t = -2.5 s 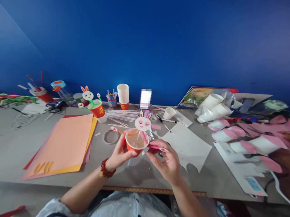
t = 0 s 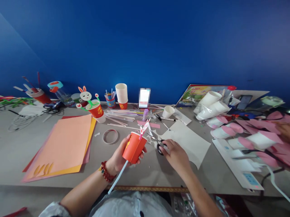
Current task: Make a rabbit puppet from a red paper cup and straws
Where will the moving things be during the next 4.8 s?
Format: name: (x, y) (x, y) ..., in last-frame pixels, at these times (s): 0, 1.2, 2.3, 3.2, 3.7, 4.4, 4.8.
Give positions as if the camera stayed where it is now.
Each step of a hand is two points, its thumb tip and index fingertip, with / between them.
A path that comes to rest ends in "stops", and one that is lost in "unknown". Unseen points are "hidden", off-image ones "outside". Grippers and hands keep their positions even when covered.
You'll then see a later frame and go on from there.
red paper cup rabbit puppet with pink and orange straw arms: (135, 148) (128, 142) (127, 143) (126, 142) (126, 144) stops
black-handled scissors: (159, 145) (156, 157) (156, 162) (152, 160) (151, 159) (156, 162) (154, 163)
left hand: (131, 134)/(145, 143) (128, 139)/(126, 129) (128, 145)/(123, 131) (130, 145)/(123, 130) (125, 140)/(127, 131) (126, 141)/(128, 132) (127, 148)/(124, 132)
right hand: (161, 146)/(161, 145) (156, 167)/(161, 160) (162, 168)/(158, 167) (155, 163)/(151, 164) (149, 169)/(157, 159) (154, 173)/(162, 164) (166, 165)/(149, 176)

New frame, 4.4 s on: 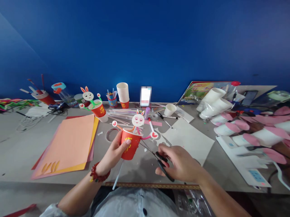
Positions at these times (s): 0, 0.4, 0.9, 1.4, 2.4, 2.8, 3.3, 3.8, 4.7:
red paper cup rabbit puppet with pink and orange straw arms: (130, 143) (130, 143) (129, 144) (128, 141) (130, 141) (127, 136) (126, 137) (126, 141) (128, 145)
black-handled scissors: (159, 159) (157, 159) (151, 160) (152, 160) (150, 152) (152, 154) (153, 157) (154, 154) (159, 154)
left hand: (129, 139)/(130, 130) (130, 145)/(127, 130) (125, 143)/(125, 132) (125, 139)/(124, 130) (123, 138)/(131, 132) (127, 142)/(124, 126) (128, 148)/(120, 130) (123, 141)/(124, 129) (124, 132)/(137, 138)
right hand: (157, 170)/(165, 160) (169, 161)/(152, 172) (150, 172)/(150, 168) (150, 169)/(151, 165) (159, 143)/(145, 164) (159, 148)/(153, 168) (155, 153)/(149, 173) (162, 145)/(148, 159) (167, 146)/(159, 169)

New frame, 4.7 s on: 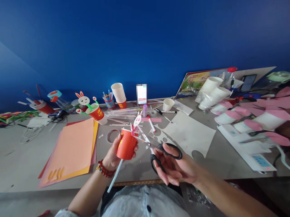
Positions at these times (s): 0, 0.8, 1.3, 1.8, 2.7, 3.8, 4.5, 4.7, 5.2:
red paper cup rabbit puppet with pink and orange straw arms: (127, 145) (128, 143) (129, 142) (129, 142) (131, 141) (133, 145) (134, 148) (133, 146) (133, 145)
black-handled scissors: (157, 151) (147, 151) (148, 150) (152, 149) (151, 143) (155, 143) (156, 142) (158, 143) (156, 148)
left hand: (122, 133)/(135, 137) (118, 137)/(129, 129) (118, 140)/(129, 130) (118, 145)/(128, 130) (121, 142)/(131, 129) (123, 144)/(134, 132) (123, 143)/(136, 134) (123, 142)/(136, 133) (123, 145)/(134, 131)
right hand: (164, 142)/(158, 166) (147, 157)/(154, 157) (149, 153)/(156, 152) (151, 156)/(157, 151) (154, 143)/(159, 145) (157, 144)/(163, 144) (158, 145)/(164, 144) (157, 151)/(164, 147) (154, 154)/(165, 152)

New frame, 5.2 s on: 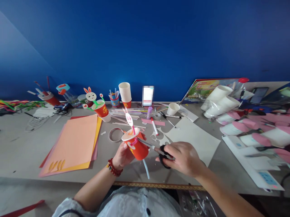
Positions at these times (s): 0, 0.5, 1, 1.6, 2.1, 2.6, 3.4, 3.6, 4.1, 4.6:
red paper cup rabbit puppet with pink and orange straw arms: (136, 145) (132, 140) (130, 139) (132, 140) (136, 145) (138, 148) (137, 145) stops
black-handled scissors: (160, 152) (162, 152) (164, 154) (158, 151) (160, 150) (161, 148) (165, 149) (164, 149) (163, 158) (164, 150)
left hand: (127, 144)/(138, 132) (130, 149)/(133, 129) (132, 149)/(127, 128) (129, 149)/(132, 129) (127, 149)/(136, 132) (127, 149)/(137, 132) (129, 152)/(136, 133) (128, 151)/(137, 134) (126, 151)/(136, 134) (129, 151)/(136, 133)
right hand: (157, 157)/(168, 156) (160, 160)/(171, 158) (163, 158)/(173, 157) (160, 154)/(168, 157) (163, 151)/(168, 153) (164, 149)/(169, 150) (169, 150)/(177, 153) (168, 148)/(174, 151) (161, 164)/(173, 165) (169, 151)/(174, 153)

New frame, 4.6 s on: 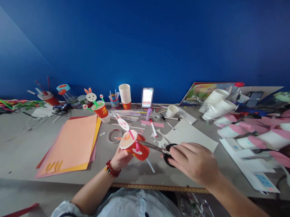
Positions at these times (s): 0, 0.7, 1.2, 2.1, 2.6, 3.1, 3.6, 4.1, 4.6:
red paper cup rabbit puppet with pink and orange straw arms: (135, 146) (134, 143) (137, 149) (138, 152) (139, 152) (138, 153) (138, 151) stops
black-handled scissors: (163, 151) (165, 153) (162, 151) (162, 146) (163, 148) (163, 148) (162, 147) (165, 155) (162, 151)
left hand: (128, 152)/(136, 134) (130, 154)/(129, 135) (128, 156)/(136, 138) (127, 151)/(139, 140) (127, 152)/(138, 137) (128, 152)/(139, 137) (128, 150)/(139, 137) stops
right hand: (168, 152)/(173, 154) (167, 155)/(175, 156) (166, 153)/(169, 152) (167, 145)/(171, 149) (169, 148)/(172, 149) (171, 145)/(173, 149) (166, 147)/(171, 150) (163, 166)/(175, 157) (161, 154)/(171, 155)

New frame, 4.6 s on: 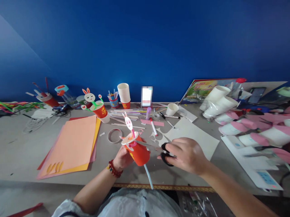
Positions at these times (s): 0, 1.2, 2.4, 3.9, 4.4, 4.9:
red paper cup rabbit puppet with pink and orange straw arms: (137, 149) (136, 154) (135, 154) (135, 147) (135, 144) (137, 140)
black-handled scissors: (161, 151) (160, 145) (159, 144) (167, 139) (159, 141) (157, 142)
left hand: (127, 149)/(137, 134) (126, 145)/(142, 140) (126, 145)/(142, 142) (127, 141)/(141, 137) (134, 145)/(131, 130) (137, 140)/(134, 128)
right hand: (161, 153)/(171, 154) (164, 146)/(170, 146) (163, 146)/(170, 145) (163, 140)/(171, 141) (159, 143)/(163, 142) (156, 144)/(159, 142)

